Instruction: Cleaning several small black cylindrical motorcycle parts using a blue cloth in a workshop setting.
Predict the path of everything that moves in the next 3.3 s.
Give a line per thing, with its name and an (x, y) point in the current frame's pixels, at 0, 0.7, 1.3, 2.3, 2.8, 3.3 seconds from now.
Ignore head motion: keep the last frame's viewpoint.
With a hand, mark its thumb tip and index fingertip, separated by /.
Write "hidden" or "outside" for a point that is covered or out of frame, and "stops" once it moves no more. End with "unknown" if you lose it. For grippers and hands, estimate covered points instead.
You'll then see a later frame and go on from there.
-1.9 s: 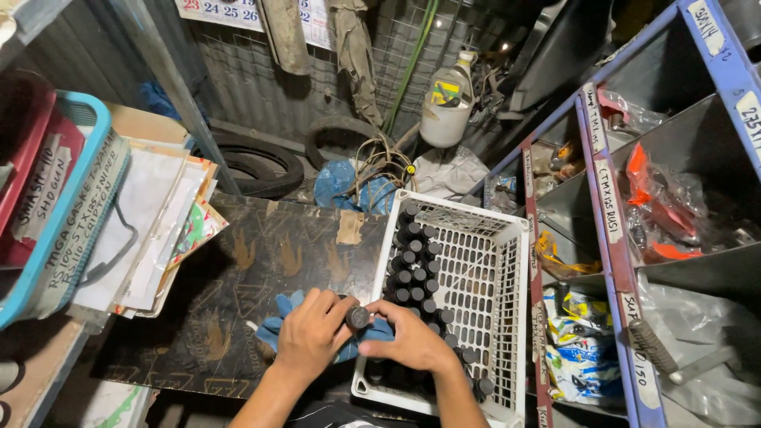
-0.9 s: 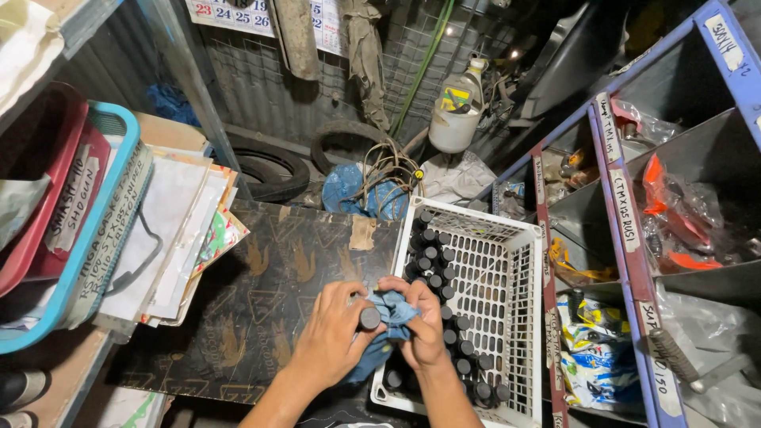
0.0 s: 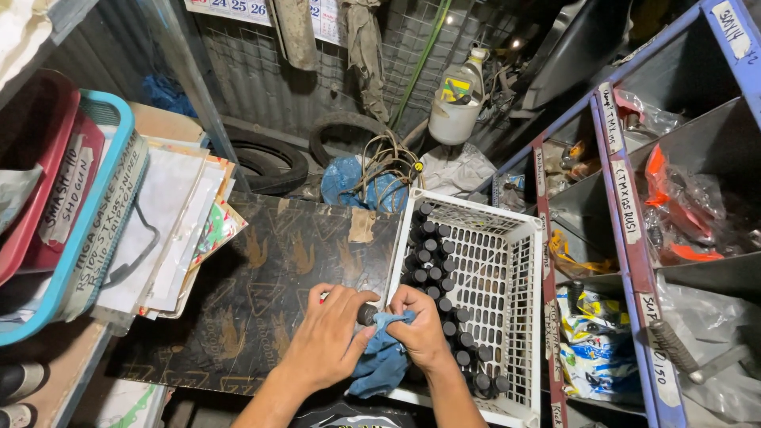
small black capped bottle: (354, 311) (346, 315) (350, 316) (375, 330) (363, 339) (353, 335)
blue cloth: (379, 355) (381, 364) (384, 369) (387, 370) (389, 365) (377, 348)
left hand: (373, 324)/(372, 298) (364, 333)/(379, 307) (371, 338)/(387, 308) (386, 344)/(395, 315) (377, 347)/(374, 279) (366, 342)/(357, 333)
right hand: (388, 326)/(398, 319) (390, 332)/(402, 325) (391, 340)/(404, 334) (395, 341)/(410, 337) (389, 345)/(372, 328) (381, 318)/(366, 324)

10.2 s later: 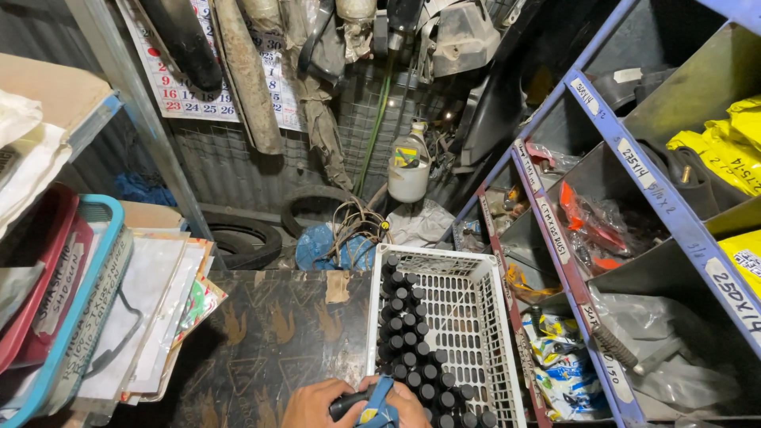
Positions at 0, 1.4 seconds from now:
blue cloth: (378, 405) (378, 421)

